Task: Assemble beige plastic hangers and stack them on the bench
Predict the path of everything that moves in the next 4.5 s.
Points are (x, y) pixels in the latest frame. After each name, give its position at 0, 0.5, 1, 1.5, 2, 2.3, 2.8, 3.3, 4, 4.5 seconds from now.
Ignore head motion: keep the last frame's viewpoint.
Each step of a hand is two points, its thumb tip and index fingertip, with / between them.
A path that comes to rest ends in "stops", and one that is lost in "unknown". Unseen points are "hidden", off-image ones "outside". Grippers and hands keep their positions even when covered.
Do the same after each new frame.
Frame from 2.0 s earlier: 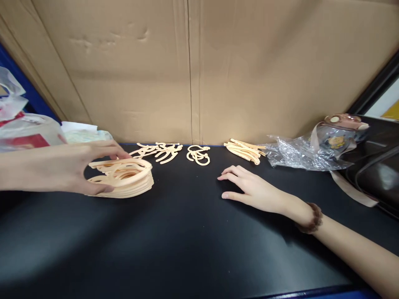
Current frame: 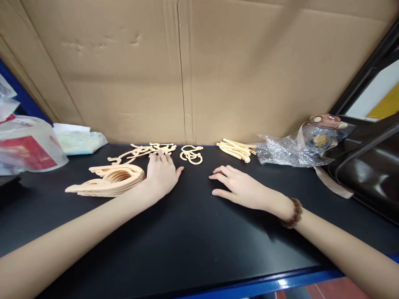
beige notched hanger end piece: hidden hidden hidden hidden hidden (163, 143) (179, 141) (212, 188) stops
beige notched hanger end piece: (166, 153) (168, 154) (172, 153) (172, 153) (168, 155) (167, 155) (166, 154) (166, 151) (204, 181) (208, 186)
left hand: (180, 167)/(166, 154) (165, 166)/(169, 165) (165, 163)/(168, 166) (164, 164)/(166, 168) (169, 172)/(170, 174) (167, 173)/(168, 175) (166, 173)/(166, 175) (165, 162)/(168, 163) (191, 177)/(196, 180) (192, 164)/(192, 165)
right hand: (214, 193)/(210, 180) (214, 193)/(209, 181) (213, 192)/(209, 181) (212, 190)/(209, 178) (169, 143)/(166, 140) (168, 143)/(168, 145) (190, 138)/(189, 143) (220, 182)/(218, 185) (228, 173)/(225, 175) (229, 174)/(227, 176)

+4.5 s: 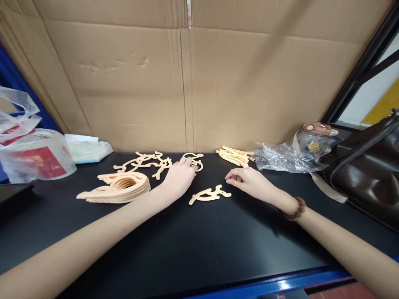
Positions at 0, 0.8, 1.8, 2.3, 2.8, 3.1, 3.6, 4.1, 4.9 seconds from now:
beige notched hanger end piece: (206, 192) (206, 192) (211, 193) (211, 196) (210, 202) (209, 207) stops
beige plastic hanger hook: (196, 166) (209, 186) hidden hidden hidden (199, 204) (189, 208) stops
beige curved hanger arm: hidden hidden hidden (230, 155) (217, 152) (209, 176) (207, 174) (216, 176) (215, 182)
beige curved hanger arm: hidden hidden hidden (230, 157) (216, 155) (207, 180) (210, 184) (217, 190) (214, 190)
left hand: (193, 172)/(193, 172) (202, 191)/(199, 195) (203, 194)/(210, 195) (207, 197)/(210, 194) (207, 204)/(211, 202) (208, 210)/(214, 207) (199, 185)/(207, 183) (197, 183)/(204, 185) (199, 185)/(202, 181)
right hand: (228, 180)/(226, 183) (249, 158)/(249, 156) (237, 154)/(237, 153) (231, 155)/(234, 155) (228, 158)/(230, 160) (218, 178)/(226, 184) (216, 181)/(226, 190) (225, 176)/(223, 179) (226, 195)/(223, 182)

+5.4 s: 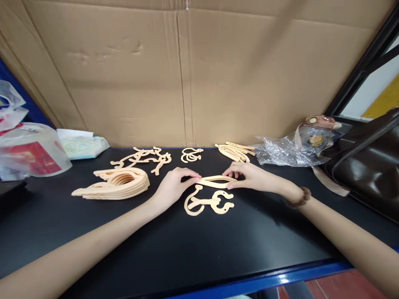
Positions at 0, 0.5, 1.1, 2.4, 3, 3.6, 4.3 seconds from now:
beige plastic hanger hook: (190, 203) (190, 203) (190, 203) (190, 203) (190, 203) (190, 189) (202, 184)
left hand: (200, 179)/(202, 179) (198, 183)/(203, 178) (197, 176)/(202, 178) (196, 177)/(197, 178) (196, 174)/(192, 177) (184, 193)/(183, 196) (206, 182)/(205, 185)
right hand: (226, 189)/(223, 178) (230, 186)/(223, 176) (231, 186)/(233, 183) (230, 181)/(231, 179) (223, 193)/(218, 189) (218, 206)/(213, 202) (218, 191)/(207, 180)

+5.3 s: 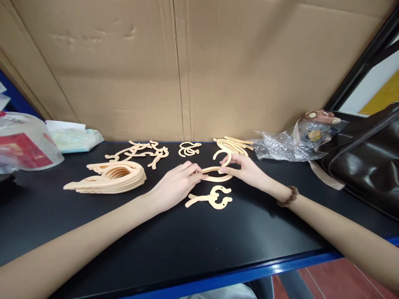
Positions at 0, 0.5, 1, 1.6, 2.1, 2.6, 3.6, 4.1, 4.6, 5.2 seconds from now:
beige plastic hanger hook: (224, 155) (225, 153) (222, 155) (218, 157) (216, 158) (211, 161) (210, 167) (209, 169) (209, 171) (212, 161)
beige curved hanger arm: (215, 179) (202, 187) (195, 186) (195, 186) (185, 184) (190, 188) (189, 188) (190, 187) (191, 187) (179, 179)
left hand: (200, 180)/(207, 180) (203, 179)/(192, 179) (203, 186)/(200, 188) (206, 186)/(194, 188) (206, 186)/(198, 189) (212, 189)/(196, 189) (216, 197)/(205, 190) (216, 201)/(210, 186) (213, 201)/(209, 187) (204, 183)/(199, 188)
right hand: (219, 170)/(223, 169) (224, 166)/(227, 168) (221, 168)/(224, 171) (217, 169)/(221, 175) (219, 170)/(216, 157) (216, 177)/(210, 172) (211, 187)/(208, 185) (209, 192)/(210, 187) (208, 189)/(208, 189) (221, 169)/(219, 163)

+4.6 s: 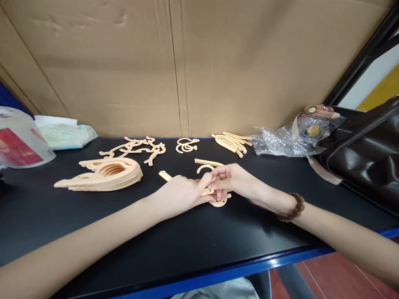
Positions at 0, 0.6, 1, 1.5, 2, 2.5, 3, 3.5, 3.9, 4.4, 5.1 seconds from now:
beige plastic hanger hook: (207, 168) (210, 157) (201, 145) (202, 148) (203, 150) (210, 154) (213, 158) (216, 159) (212, 158) (212, 153) (224, 144)
beige curved hanger arm: (207, 162) (207, 162) (214, 164) (230, 164) (219, 169) (217, 177) (219, 176) (220, 178) (219, 178) (219, 175) hidden
beige curved hanger arm: (188, 184) (177, 176) (170, 177) (169, 177) (168, 176) (184, 179) (189, 188) (190, 188) (189, 185) (188, 181) (209, 168)
left hand: (212, 198)/(207, 184) (202, 179)/(197, 185) (194, 167)/(195, 171) (194, 165)/(194, 175) (196, 167)/(198, 172) (206, 175)/(209, 179) (210, 181)/(213, 185) (210, 184)/(213, 189) (211, 184)/(211, 189) (206, 178)/(212, 177) (195, 173)/(202, 169)
right hand: (206, 186)/(207, 185) (219, 165)/(217, 159) (224, 172)/(229, 169) (234, 145)/(231, 147) (218, 170)/(213, 168) (211, 181)/(213, 182) (211, 183)/(213, 184) (210, 186)/(213, 186) (208, 182)/(212, 186) (208, 177)/(211, 181) (224, 162)/(225, 159)

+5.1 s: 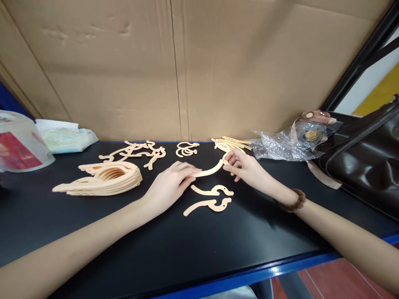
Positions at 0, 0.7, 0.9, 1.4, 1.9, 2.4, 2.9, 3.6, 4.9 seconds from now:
beige notched hanger end piece: (211, 192) (213, 191) (213, 189) (201, 178) (186, 173) (177, 169) (182, 174) (180, 183) (184, 190)
beige plastic hanger hook: (224, 148) (228, 160) (227, 159) (227, 159) (227, 157) (222, 159) (227, 153) (225, 150) (223, 160)
beige curved hanger arm: hidden hidden hidden (270, 184) (271, 184) hidden hidden hidden (252, 170)
beige curved hanger arm: (209, 172) (215, 177) (215, 177) (211, 184) (206, 179) (204, 177) (204, 177) (204, 182) (203, 188)
left hand: (195, 177)/(202, 173) (209, 196)/(210, 196) (206, 190)/(211, 189) (199, 177)/(204, 173) (192, 171)/(187, 180) (175, 177)/(173, 178) (186, 172)/(187, 174) (195, 187)/(176, 191) (193, 192)/(178, 200)
right hand: (224, 167)/(226, 163) (231, 169)/(236, 163) (224, 169)/(228, 167) (212, 182)/(209, 181) (215, 178)/(211, 171) (216, 179)/(217, 180) (217, 178)/(216, 179) (215, 183)/(215, 182) (215, 188)/(214, 188)

